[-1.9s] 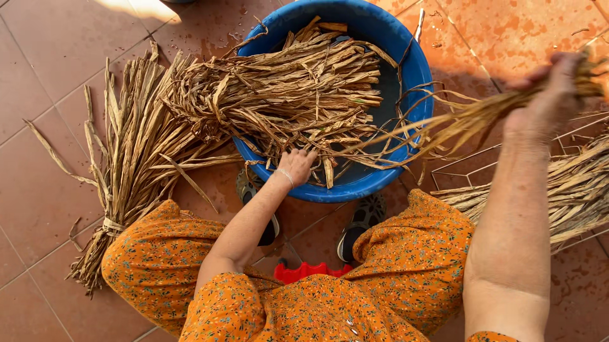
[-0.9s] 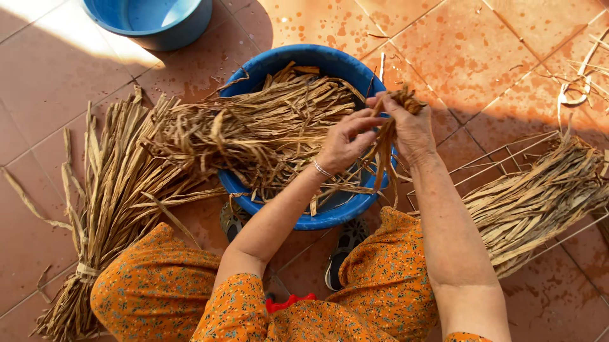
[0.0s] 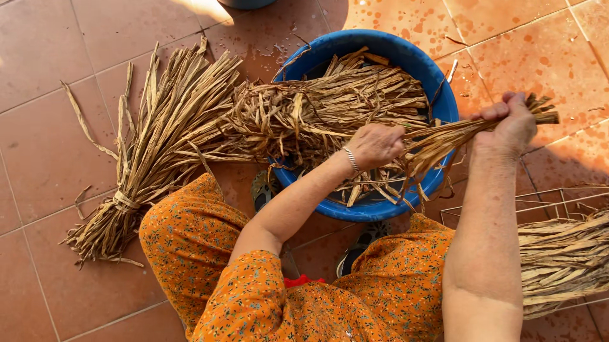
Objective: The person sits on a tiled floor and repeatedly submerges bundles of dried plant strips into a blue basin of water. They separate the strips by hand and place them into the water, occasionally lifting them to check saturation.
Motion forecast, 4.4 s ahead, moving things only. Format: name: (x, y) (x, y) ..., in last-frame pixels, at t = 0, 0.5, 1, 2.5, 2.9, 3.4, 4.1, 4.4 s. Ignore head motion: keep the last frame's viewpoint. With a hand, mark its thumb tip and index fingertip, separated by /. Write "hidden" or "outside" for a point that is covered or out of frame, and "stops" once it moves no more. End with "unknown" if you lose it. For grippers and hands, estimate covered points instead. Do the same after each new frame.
handful of dried plant strips: (452, 135) (499, 169) (518, 177) (392, 155) (397, 157) (394, 149) (429, 151) (436, 144)
large loose bundle of dried strips: (324, 112) (343, 121) (339, 117) (327, 107) (334, 108) (335, 109) (330, 101) (330, 101)
left hand: (394, 140)/(390, 143) (325, 154)/(324, 153) (316, 141)/(315, 141) (267, 113)/(281, 99) (267, 132)/(277, 102) (290, 127)/(294, 119) (313, 125)/(323, 109) (406, 132)/(416, 111)
right hand: (524, 94)/(509, 98) outside outside (341, 139)/(345, 132) (345, 147)/(347, 137) (341, 134)/(344, 132) (407, 146)/(413, 136) (432, 110)/(431, 109)

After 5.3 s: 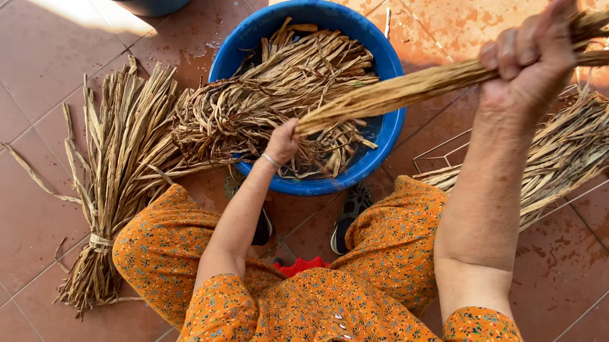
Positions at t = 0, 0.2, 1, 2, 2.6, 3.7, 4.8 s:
handful of dried plant strips: (419, 85) (404, 61) (302, 172) (367, 70) (367, 27) outside (473, 189)
left hand: (300, 128)/(302, 126) (277, 101)/(277, 94) (282, 161)/(291, 157) (317, 112)/(314, 109) (266, 17)/(273, 14) (559, 37)/outside (359, 134)/(364, 132)
right hand: (579, 9)/(545, 33) (543, 1)/(505, 33) (327, 159)/(320, 141) outside outside/(498, 5) outside (459, 248)/(474, 250)

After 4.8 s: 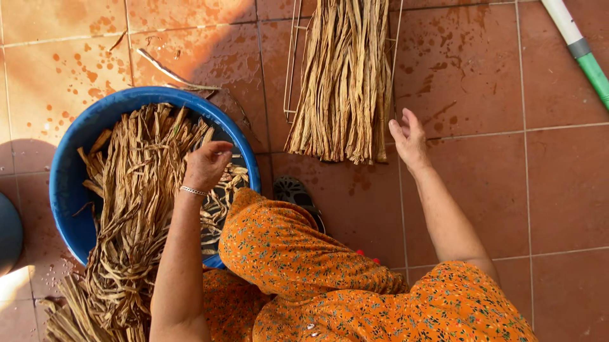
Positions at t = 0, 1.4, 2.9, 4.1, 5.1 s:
wire rack loaded with dried strips: (344, 66) (330, 33) (285, 36) stops
single dried plant strip: hidden hidden (182, 161) (180, 178) (212, 113)
left hand: (231, 155)/(233, 148) (215, 174)/(215, 169) (194, 168)/(184, 161) (163, 167)/(178, 163) (205, 174)/(217, 180)
right hand: (391, 125)/(405, 110) (373, 49)/(363, 45) (207, 144)/(222, 142) (132, 161)/(138, 175) outside/(195, 6)

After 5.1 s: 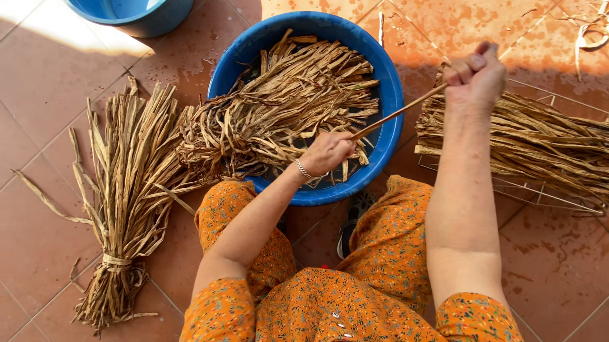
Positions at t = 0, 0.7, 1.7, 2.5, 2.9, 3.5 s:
single dried plant strip: (398, 112) (418, 124) (392, 134) (312, 109) (313, 95) (359, 112)
left hand: (343, 140)/(342, 152) (299, 153)/(301, 161) (339, 130)/(340, 123) (316, 82)/(326, 83) (307, 103)/(310, 114) (306, 139)/(308, 144)
right hand: (493, 47)/(482, 44) (604, 79)/(586, 80) (415, 64)/(415, 70) (320, 72)/(312, 78) (329, 48)/(317, 59) (442, 52)/(431, 56)

